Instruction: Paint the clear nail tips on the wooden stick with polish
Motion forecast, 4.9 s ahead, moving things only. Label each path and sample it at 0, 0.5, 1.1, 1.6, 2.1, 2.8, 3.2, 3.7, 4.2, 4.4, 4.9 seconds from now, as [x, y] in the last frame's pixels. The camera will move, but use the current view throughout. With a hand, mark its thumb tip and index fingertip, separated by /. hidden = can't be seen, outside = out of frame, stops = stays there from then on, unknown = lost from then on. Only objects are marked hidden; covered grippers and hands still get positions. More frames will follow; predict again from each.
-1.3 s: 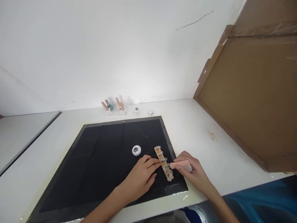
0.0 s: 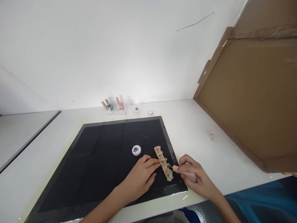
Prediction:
wooden stick with clear nail tips: [164, 164] [164, 164] [164, 164] [167, 163] [166, 163] [165, 162] [153, 162] [148, 168] stops
pink nail polish brush cap: [182, 172] [184, 171] [182, 152] [180, 152] [183, 154] [182, 152] [180, 125] [161, 147] [160, 145] [160, 150] [158, 149]
left hand: [154, 173]/[166, 165] [154, 173]/[166, 165] [153, 168]/[154, 156] [160, 167]/[161, 156] [161, 166]/[167, 155] [167, 154]/[168, 156] [153, 150]/[159, 151] [152, 153]/[156, 163] [151, 155]/[156, 163] [151, 154]/[153, 163] [152, 155]/[158, 164]
right hand: [183, 173]/[175, 175] [184, 171]/[179, 177] [181, 151]/[178, 148] [179, 150]/[178, 148] [180, 151]/[179, 149] [178, 152]/[177, 148] [182, 126]/[174, 128] [158, 150]/[161, 155] [156, 147]/[159, 153] [157, 151]/[160, 158] [155, 150]/[159, 157]

